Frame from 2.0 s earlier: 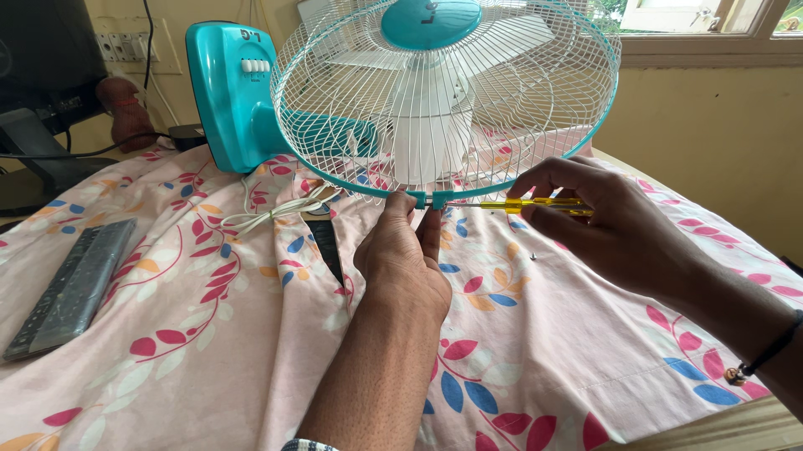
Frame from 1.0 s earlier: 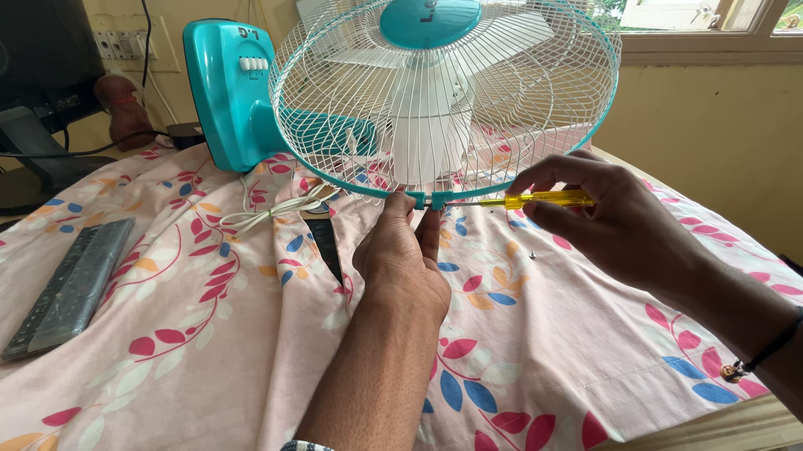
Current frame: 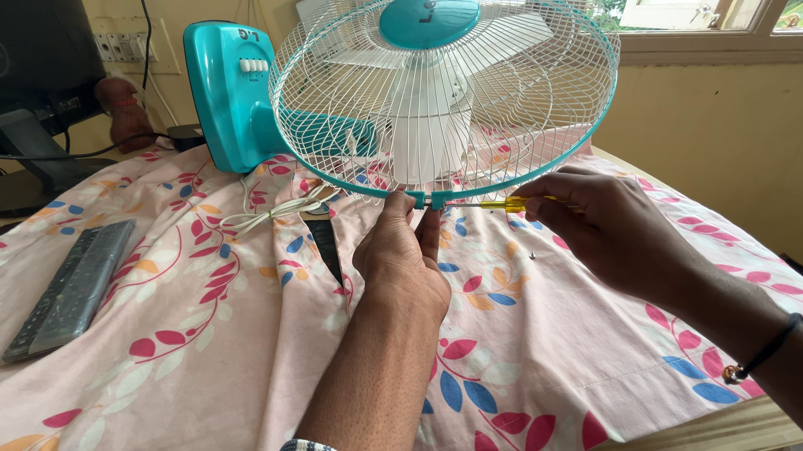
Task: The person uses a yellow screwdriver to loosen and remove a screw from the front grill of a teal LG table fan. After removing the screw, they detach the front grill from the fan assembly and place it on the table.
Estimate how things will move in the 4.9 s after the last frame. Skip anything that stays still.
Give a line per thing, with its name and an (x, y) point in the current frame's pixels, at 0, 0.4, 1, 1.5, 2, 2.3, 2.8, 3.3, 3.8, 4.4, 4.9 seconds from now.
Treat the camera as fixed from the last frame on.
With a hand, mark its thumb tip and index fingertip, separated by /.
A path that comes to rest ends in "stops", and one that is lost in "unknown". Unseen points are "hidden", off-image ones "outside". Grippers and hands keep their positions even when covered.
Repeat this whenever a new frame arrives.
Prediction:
right hand: (533, 207)/(522, 196) (525, 219)/(513, 191) (531, 208)/(526, 195) (523, 225)/(522, 208) (515, 229)/(519, 203) (528, 219)/(524, 207) (518, 226)/(519, 198) (520, 227)/(521, 205) (527, 220)/(521, 199) stops

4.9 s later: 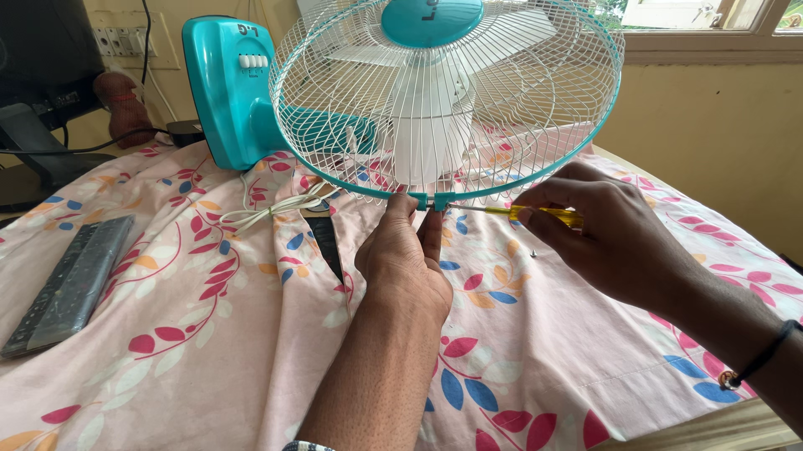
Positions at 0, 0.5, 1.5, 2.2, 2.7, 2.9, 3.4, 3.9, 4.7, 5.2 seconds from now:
right hand: (527, 218)/(521, 204) (515, 229)/(527, 206) (530, 227)/(517, 214) (534, 233)/(512, 223) (535, 230)/(513, 221) (538, 223)/(517, 214) (534, 219)/(515, 211) (532, 210)/(520, 196) (528, 209)/(526, 196) (529, 214)/(526, 200)

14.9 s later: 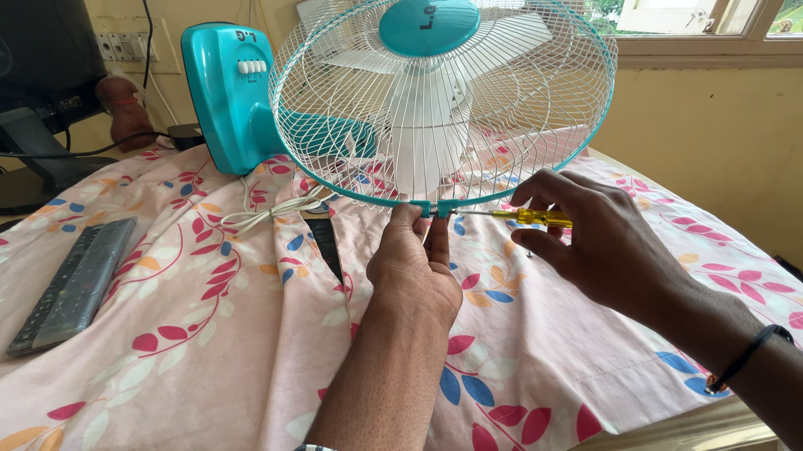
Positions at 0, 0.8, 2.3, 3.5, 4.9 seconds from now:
yellow screwdriver: (522, 217) (508, 212) (498, 202) (492, 205) (499, 218)
long dark screw: (440, 210) (440, 210) (447, 217) (446, 218) (447, 232)
left hand: (416, 200)/(420, 213) (424, 209)/(427, 221) (426, 213)/(436, 211) (429, 215)/(435, 211) (427, 222)/(430, 221)
right hand: (512, 237)/(519, 203) (479, 208)/(477, 247) (471, 207)/(467, 223) (472, 213)/(464, 218) (475, 218)/(463, 234)

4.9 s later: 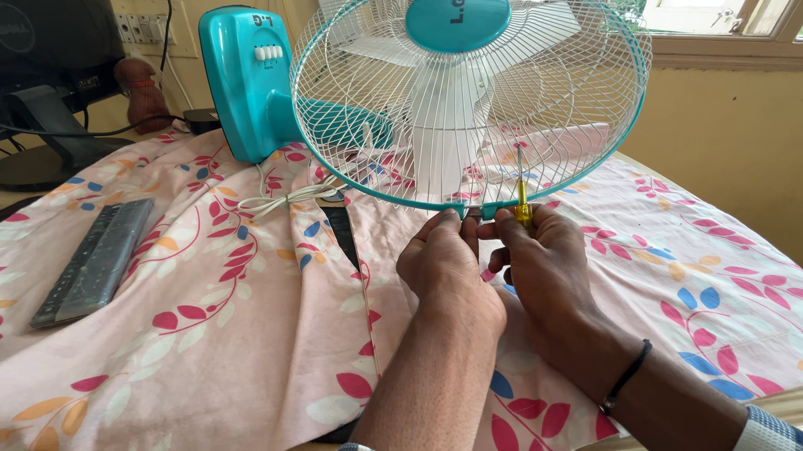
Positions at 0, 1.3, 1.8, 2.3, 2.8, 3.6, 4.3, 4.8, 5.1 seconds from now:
yellow screwdriver: (523, 210) (528, 217) (536, 215) (552, 214) (582, 223) (521, 245) (609, 227) hidden hidden
long dark screw: (486, 218) (498, 222) (499, 221) (506, 222) (532, 233) (495, 267) stops
left hand: (448, 212)/(451, 211) (494, 216)/(464, 232) (494, 218)/(469, 226) (467, 226)/(448, 233) (467, 179)/(452, 184) (465, 188)/(451, 196) (464, 207)/(452, 209) (478, 208)/(465, 216) (483, 210)/(473, 221)
right hand: (498, 210)/(485, 226) (504, 215)/(490, 235) (508, 214)/(497, 228) (525, 210)/(517, 226) (549, 240)/(545, 240) (514, 256)/(513, 251) (620, 235)/(629, 210) (547, 200)/(531, 216) (514, 195)/(500, 214)

